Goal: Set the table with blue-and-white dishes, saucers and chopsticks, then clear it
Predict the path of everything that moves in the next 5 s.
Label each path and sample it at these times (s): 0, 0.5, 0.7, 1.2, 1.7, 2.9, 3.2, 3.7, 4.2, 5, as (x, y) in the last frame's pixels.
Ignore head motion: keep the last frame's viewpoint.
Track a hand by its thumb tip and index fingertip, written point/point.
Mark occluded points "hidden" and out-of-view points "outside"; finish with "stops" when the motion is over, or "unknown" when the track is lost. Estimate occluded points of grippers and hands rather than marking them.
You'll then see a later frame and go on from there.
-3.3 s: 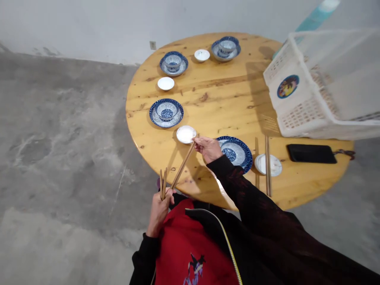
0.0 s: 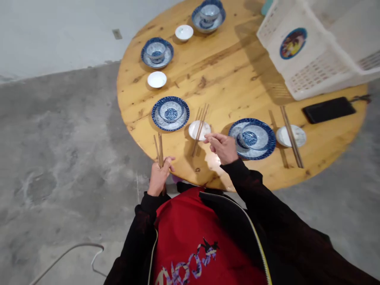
pair of wooden chopsticks: (161, 153) (144, 163) (133, 165) (103, 178) (90, 196) (107, 86) (103, 81) (107, 79) (103, 75) (145, 73)
pair of wooden chopsticks: (157, 154) (139, 166) (126, 168) (103, 177) (92, 193) (77, 137) (79, 120) (63, 103) (91, 91) (127, 76)
left hand: (170, 158)/(174, 163) (153, 168)/(166, 169) (139, 172)/(154, 174) (114, 187)/(135, 184) (101, 208)/(124, 204) (81, 128)/(96, 131) (84, 115)/(98, 120) (66, 99)/(82, 106) unknown
right hand: (206, 136)/(204, 138) (140, 157)/(139, 155) (120, 162)/(122, 162) (80, 177)/(87, 175) (50, 206)/(62, 198) (101, 77)/(105, 82) (97, 72)/(100, 81) (101, 69)/(104, 76) (95, 55)/(103, 67) (153, 56)/(156, 64)

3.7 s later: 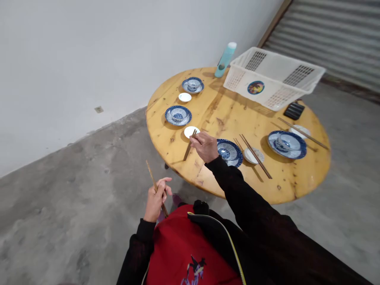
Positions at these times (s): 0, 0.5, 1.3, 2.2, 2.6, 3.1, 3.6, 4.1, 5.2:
pair of wooden chopsticks: (190, 145) (196, 143) (193, 127) stops
pair of wooden chopsticks: (156, 188) (167, 162) (177, 136) (179, 132) (180, 132) (181, 133) (180, 133) (180, 134) (176, 132)
right hand: (191, 139)/(190, 144) (205, 130)/(206, 136) (198, 115)/(199, 120) (199, 123)/(200, 125) (199, 122)/(199, 124) (201, 121)/(200, 125) (202, 122)/(200, 125) (202, 121)/(201, 124) (209, 124)/(207, 126)

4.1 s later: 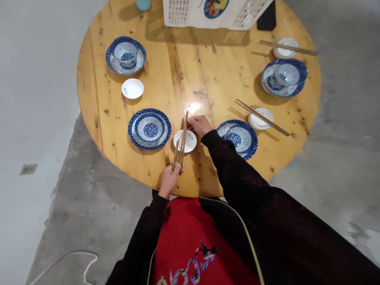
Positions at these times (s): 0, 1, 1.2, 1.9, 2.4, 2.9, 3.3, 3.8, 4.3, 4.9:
pair of wooden chopsticks: (175, 158) (167, 160) (167, 159) (181, 158) (182, 161) (181, 160) (173, 162) (170, 160) (180, 161) (182, 160)
left hand: (180, 164)/(183, 171) (173, 162)/(177, 167) (172, 163)/(177, 169) (184, 166)/(178, 158) (182, 166)/(178, 159) (182, 166)/(178, 158) (176, 163)/(173, 157) (171, 163)/(172, 161) (183, 167)/(177, 160) (180, 167)/(177, 160)
right hand: (185, 120)/(187, 126) (199, 122)/(197, 125) (199, 134)/(197, 136) (189, 140)/(185, 136) (192, 141)/(189, 137) (189, 142)/(182, 133) (192, 142)/(188, 135) (191, 146)/(187, 143) (186, 146)/(178, 140) (183, 145)/(179, 141)

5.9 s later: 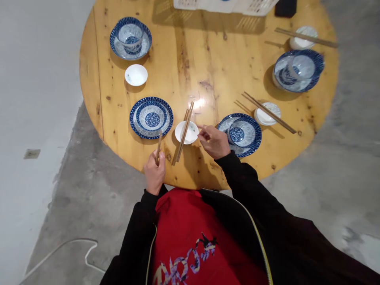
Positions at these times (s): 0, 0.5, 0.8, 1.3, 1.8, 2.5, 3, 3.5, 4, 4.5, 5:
pair of wooden chopsticks: (158, 152) (172, 154) (168, 158) (157, 175) (131, 179) (91, 198) (86, 154) (97, 109) (110, 85) (125, 68) (130, 71)
left hand: (162, 153)/(162, 150) (184, 161)/(185, 175) (177, 158)/(177, 160) (162, 167)/(164, 162) (132, 193)/(142, 184) (94, 216)/(109, 210) (84, 174)/(96, 175) (81, 130)/(92, 137) (89, 101)/(95, 110) (104, 76)/(103, 85) (110, 82)/(112, 90)
right hand: (199, 135)/(194, 127) (173, 155)/(171, 156) (165, 162)/(167, 169) (158, 170)/(157, 173) (119, 186)/(126, 190) (69, 203)/(90, 198) (72, 146)/(89, 151) (94, 93)/(103, 105) (117, 69)/(127, 79) (143, 65)/(143, 65) (141, 62)/(144, 67)

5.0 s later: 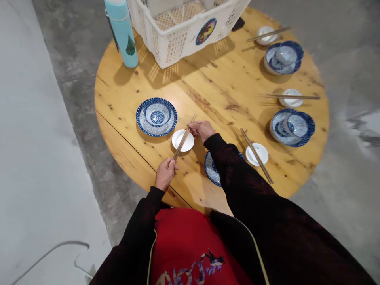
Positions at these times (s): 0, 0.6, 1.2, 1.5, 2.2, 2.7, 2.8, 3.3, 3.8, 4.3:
left hand: (174, 160)/(177, 165) (175, 157)/(178, 161) (177, 157)/(175, 164) (177, 158)/(175, 165) (151, 169)/(156, 176) (150, 175)/(153, 181) (150, 174)/(153, 179) (157, 185)/(157, 183) (172, 192)/(166, 181) (156, 177)/(156, 172)
right hand: (185, 125)/(189, 127) (186, 123)/(190, 125) (185, 124)/(190, 126) (185, 123)/(189, 127) (209, 123)/(207, 128) (200, 200)/(195, 200) (202, 201)/(199, 200) (215, 207)/(208, 205) (248, 216)/(237, 214) (251, 218)/(238, 212)

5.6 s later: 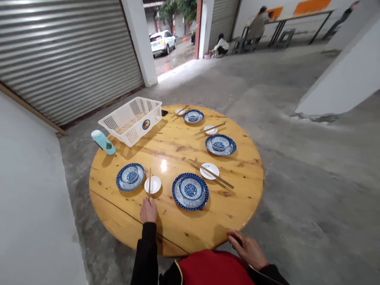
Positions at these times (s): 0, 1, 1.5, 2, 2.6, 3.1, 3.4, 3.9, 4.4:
pair of wooden chopsticks: (211, 173) (210, 170) (221, 177) (229, 173) (280, 183) (347, 157) outside (337, 128) (261, 116)
pair of wooden chopsticks: (150, 186) (205, 184) (221, 175) (228, 173) (277, 181) (346, 155) outside (333, 129) (260, 116)
left hand: (150, 198)/(150, 200) (219, 200)/(221, 204) (236, 181)/(236, 183) (245, 183)/(248, 191) (290, 194)/(288, 206) (360, 171)/(355, 189) outside (363, 147)/(350, 147) (276, 116)/(282, 122)
right hand: (229, 236)/(224, 237) (227, 182)/(228, 180) (240, 194)/(243, 203) (255, 192)/(252, 202) (282, 173)/(265, 179) (348, 148)/(326, 154) outside/(364, 147) (338, 127)/(330, 136) (273, 109)/(267, 116)

